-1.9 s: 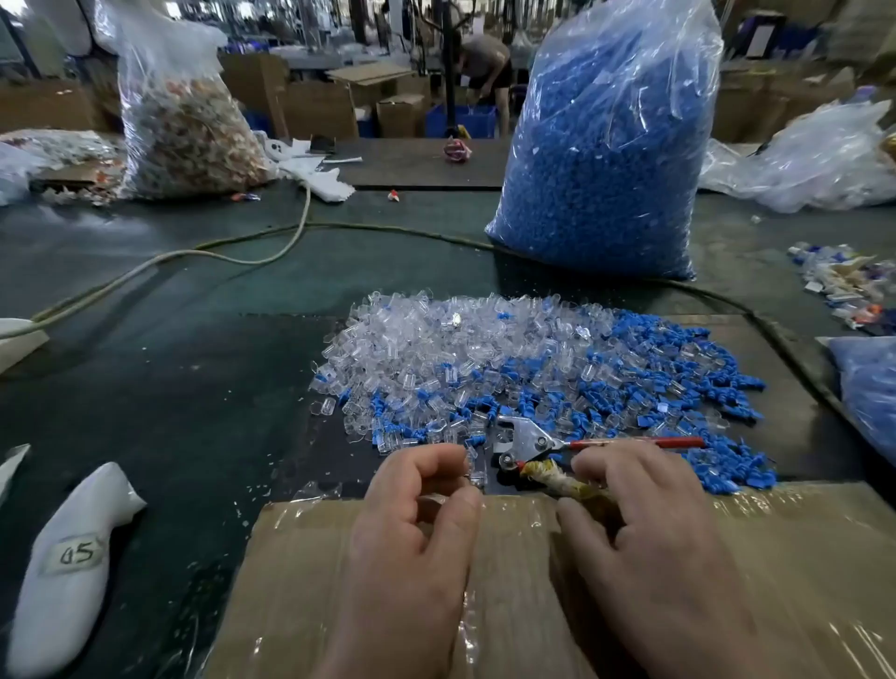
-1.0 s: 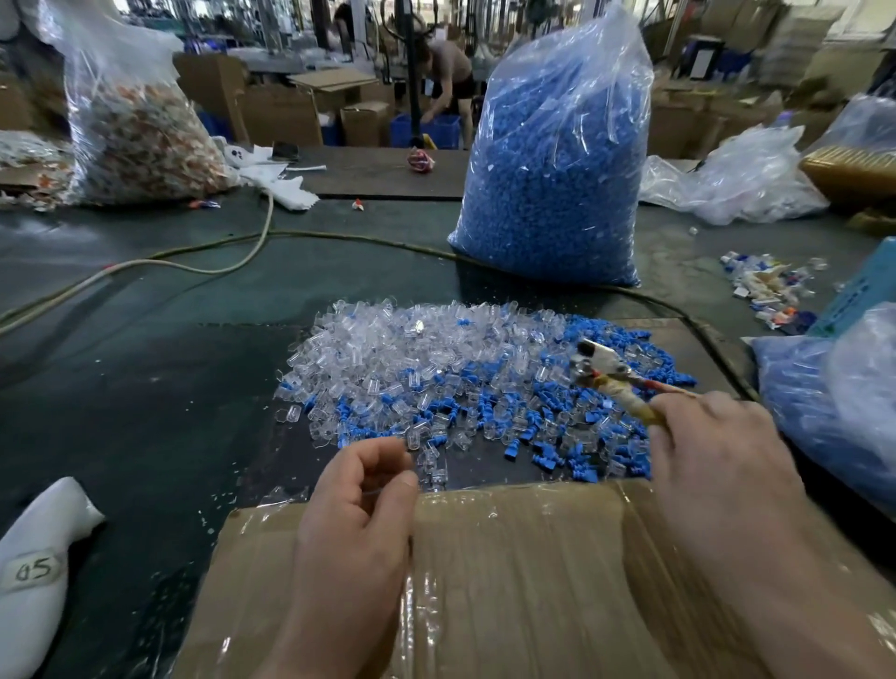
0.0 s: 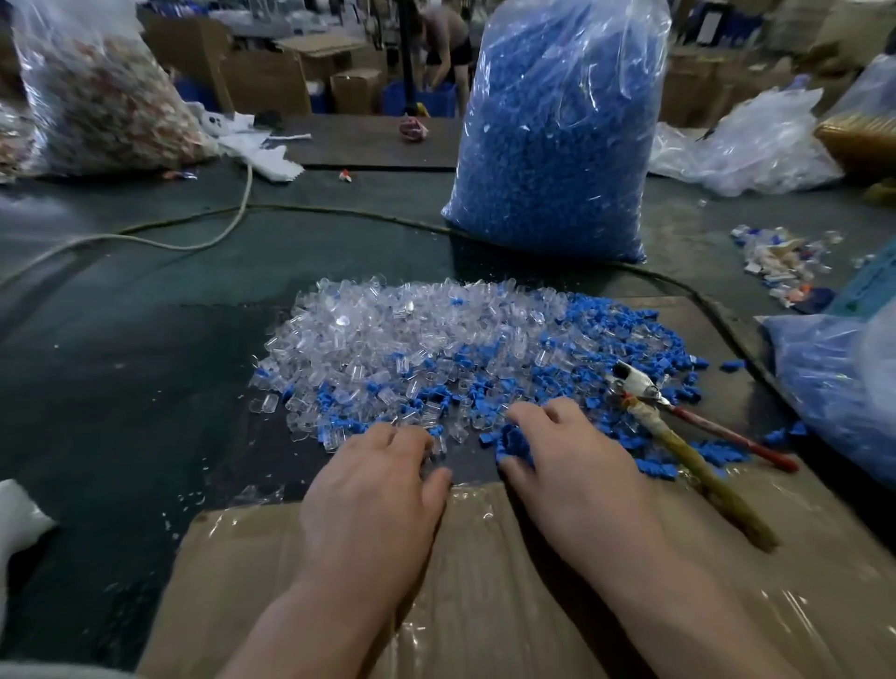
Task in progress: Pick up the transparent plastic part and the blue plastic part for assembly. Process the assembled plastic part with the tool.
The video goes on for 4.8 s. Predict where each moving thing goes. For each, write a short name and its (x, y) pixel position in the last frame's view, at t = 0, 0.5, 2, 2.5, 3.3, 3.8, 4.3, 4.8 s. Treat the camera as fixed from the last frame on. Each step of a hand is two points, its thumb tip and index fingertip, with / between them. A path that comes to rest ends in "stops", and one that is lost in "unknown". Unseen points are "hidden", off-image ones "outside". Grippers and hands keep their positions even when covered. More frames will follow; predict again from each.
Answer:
pliers with red and yellow-wrapped handles: (678, 434) (678, 434) (678, 434) (678, 434) (648, 414) (539, 444) (525, 466) (526, 475)
small blue plastic part: hidden hidden hidden (469, 456) (444, 447) (438, 433) (447, 448) (449, 447)
left hand: (453, 452)/(429, 434) (433, 458)/(431, 454) (451, 460)/(458, 449) (465, 466)/(477, 456) (441, 464)/(437, 449) (439, 456)/(436, 436) (453, 464)/(452, 444) (452, 469)/(453, 442)
right hand: (495, 449)/(504, 412) (484, 463)/(494, 440) (472, 454)/(455, 443) (483, 453)/(464, 443) (635, 428)/(654, 378) (530, 475)/(522, 415) (507, 502)/(490, 417) (500, 505)/(494, 435)

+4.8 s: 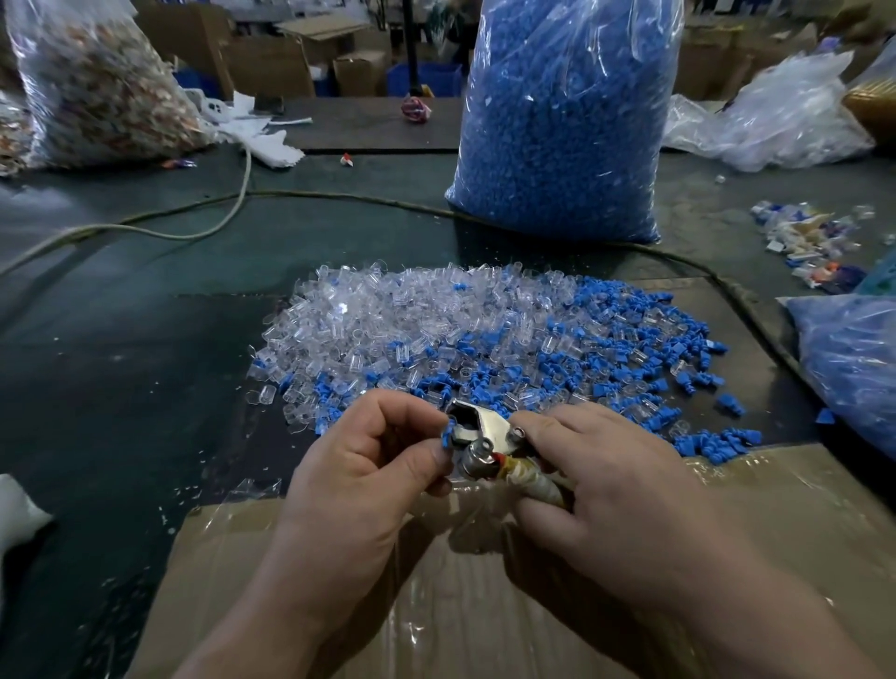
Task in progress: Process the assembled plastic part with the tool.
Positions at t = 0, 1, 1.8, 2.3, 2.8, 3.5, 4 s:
pliers with red and yellow-wrapped handles: (529, 465) (536, 430) (576, 456) stops
small blue plastic part: (447, 435) (453, 451) (467, 439) hidden hidden hidden (462, 555)
left hand: (450, 459)/(452, 430) (443, 457)/(450, 438) (455, 428)/(431, 491) (490, 490)/(472, 507) (442, 554)/(431, 531) (493, 468)/(461, 461) (442, 458)/(440, 446)
right hand: (502, 496)/(497, 422) (507, 449)/(522, 415) (472, 444)/(483, 457) (502, 501)/(529, 534) (471, 593)/(490, 571) (445, 489)/(457, 467) (579, 383)/(627, 335)

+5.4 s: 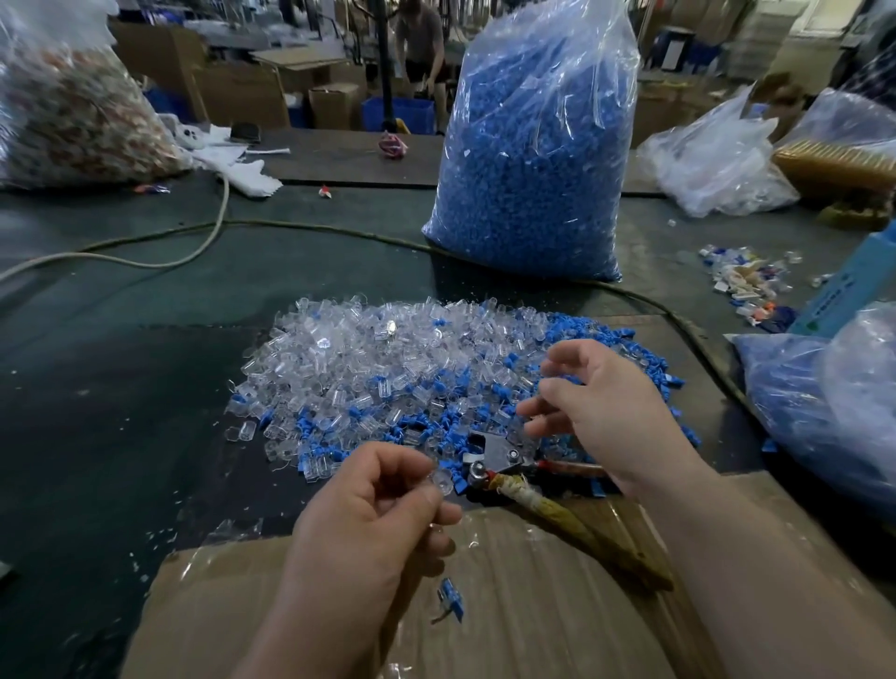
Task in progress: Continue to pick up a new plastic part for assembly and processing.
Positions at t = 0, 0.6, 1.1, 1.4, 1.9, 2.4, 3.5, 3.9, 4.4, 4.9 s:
pliers with red and yellow-wrapped handles: (549, 493) (549, 493) (549, 493) (549, 493) (549, 493) (549, 493) (535, 493) (528, 466) (508, 503) (508, 504)
small blue plastic part: hidden (513, 472) (468, 486) (460, 484) (455, 481) (443, 482) (420, 476) (417, 470) (423, 475) (427, 476)
small transparent plastic part: (440, 483) (442, 481) (448, 485) (446, 484) (450, 487) (442, 489) (415, 476) (412, 471) hidden hidden
left hand: (430, 497)/(434, 478) (429, 480)/(437, 475) (438, 486)/(447, 471) (442, 487)/(452, 467) (450, 491)/(460, 475) (435, 486)/(445, 479) (420, 491)/(417, 474) (415, 487)/(416, 469) (424, 491)/(420, 468) (416, 487)/(424, 480)
right hand: (547, 380)/(542, 357) (514, 444)/(481, 459) (457, 512)/(453, 470) (466, 496)/(453, 472) (466, 486)/(451, 483) (450, 504)/(435, 494) (514, 531)/(526, 433) (528, 486)/(533, 453) (501, 530)/(493, 483) (491, 539)/(475, 465)

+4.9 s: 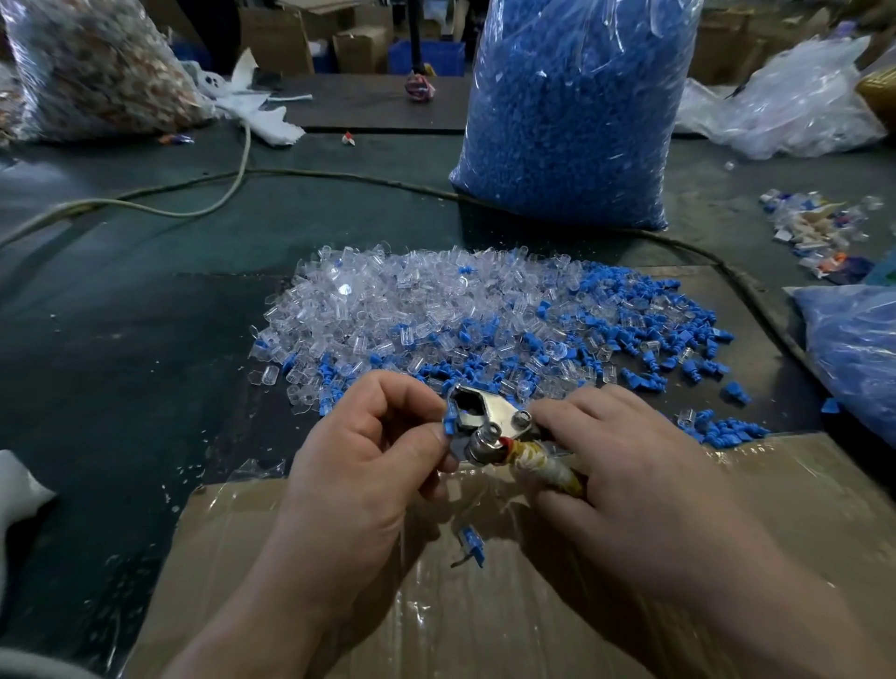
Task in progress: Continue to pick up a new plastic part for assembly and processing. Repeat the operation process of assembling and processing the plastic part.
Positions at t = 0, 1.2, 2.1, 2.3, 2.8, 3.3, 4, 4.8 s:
pliers with red and yellow-wrapped handles: (538, 454) (545, 406) (580, 420) stops
small blue plastic part: (449, 423) (470, 453) (457, 441) (454, 470) (445, 543) stops
small blue plastic part: hidden hidden hidden hidden hidden hidden (474, 417) (469, 435)
small transparent plastic part: hidden hidden hidden hidden hidden hidden (452, 412) (463, 438)
left hand: (438, 434)/(446, 426) (457, 456)/(473, 435) (449, 412)/(443, 472) (502, 442)/(473, 478) (476, 483)/(458, 469) (456, 439)/(451, 426) (447, 432)/(454, 404) (472, 448)/(474, 425)
right hand: (518, 489)/(501, 415) (515, 431)/(534, 378) (460, 444)/(473, 471) (490, 467)/(501, 513) (473, 469)/(490, 435) (467, 443)/(483, 452) (474, 429)/(473, 417) (474, 436)/(458, 434)

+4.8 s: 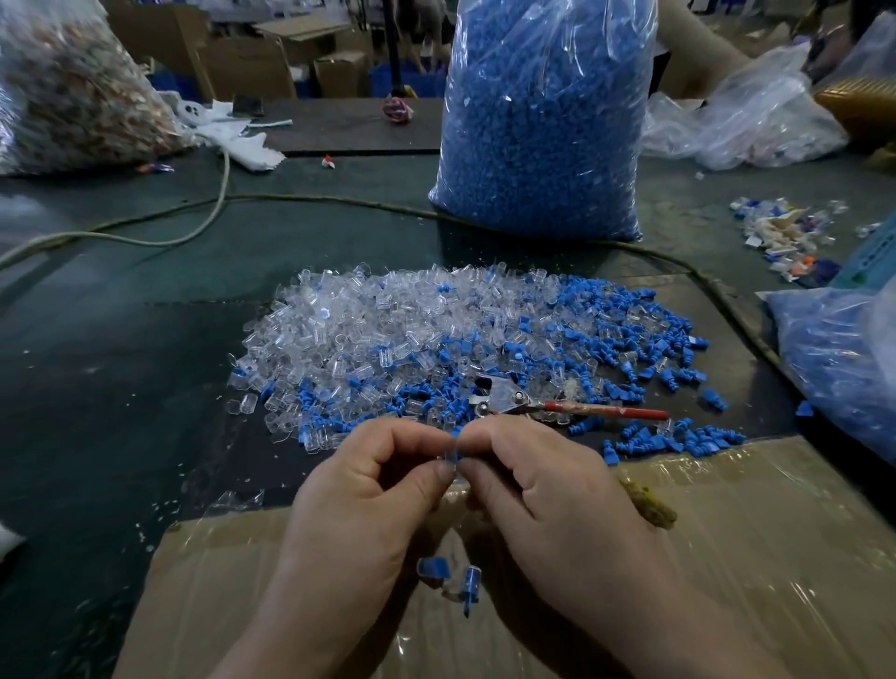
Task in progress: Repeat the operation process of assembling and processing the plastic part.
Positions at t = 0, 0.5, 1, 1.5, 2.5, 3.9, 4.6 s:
pliers with red and yellow-wrapped handles: (557, 419) (557, 419) (526, 424) (503, 406) (495, 456) (525, 439) (541, 414)
small blue plastic part: (452, 456) (449, 454) (420, 434) (415, 425) (410, 430) (422, 454) (451, 461)
small transparent plastic part: (447, 459) (444, 456) (415, 436) (410, 428) hidden hidden hidden
left hand: (456, 469)/(457, 446) (444, 471)/(441, 451) (422, 455)/(421, 434) (415, 445)/(411, 426) (413, 445)/(409, 429) (412, 468)/(411, 449) (433, 421)/(433, 455)
right hand: (456, 457)/(441, 456) (502, 449)/(523, 354) (518, 446)/(538, 375) (524, 472)/(508, 400) (521, 519)/(469, 408) (505, 468)/(521, 396) (464, 466)/(481, 488)

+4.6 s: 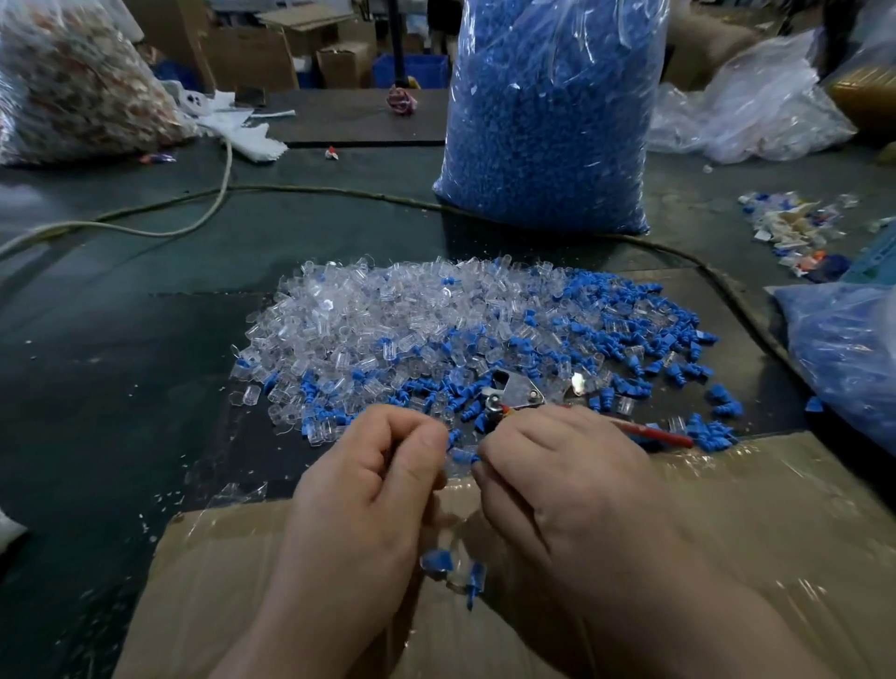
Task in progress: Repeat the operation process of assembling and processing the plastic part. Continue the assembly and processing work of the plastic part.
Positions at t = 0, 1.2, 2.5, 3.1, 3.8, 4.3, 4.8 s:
pliers with red and yellow-wrapped handles: (553, 409) (553, 409) (556, 436) (516, 443) (515, 441) (510, 450) (513, 454)
small blue plastic part: (461, 456) (465, 449) (425, 426) (399, 406) (417, 407) (417, 403) (411, 421)
small transparent plastic part: hidden (471, 462) (419, 424) (395, 404) (407, 406) (409, 401) (404, 418)
left hand: (443, 416)/(442, 450) (466, 471)/(479, 451) (437, 441)/(446, 412) (380, 408)/(410, 387) (408, 424)/(418, 396) (412, 426)/(418, 395) (402, 420)/(405, 418)
right hand: (474, 462)/(491, 484) (486, 449)/(486, 489) (539, 472)/(555, 391) (536, 513)/(501, 425) (530, 513)/(490, 415) (539, 516)/(488, 416) (540, 516)/(490, 417)

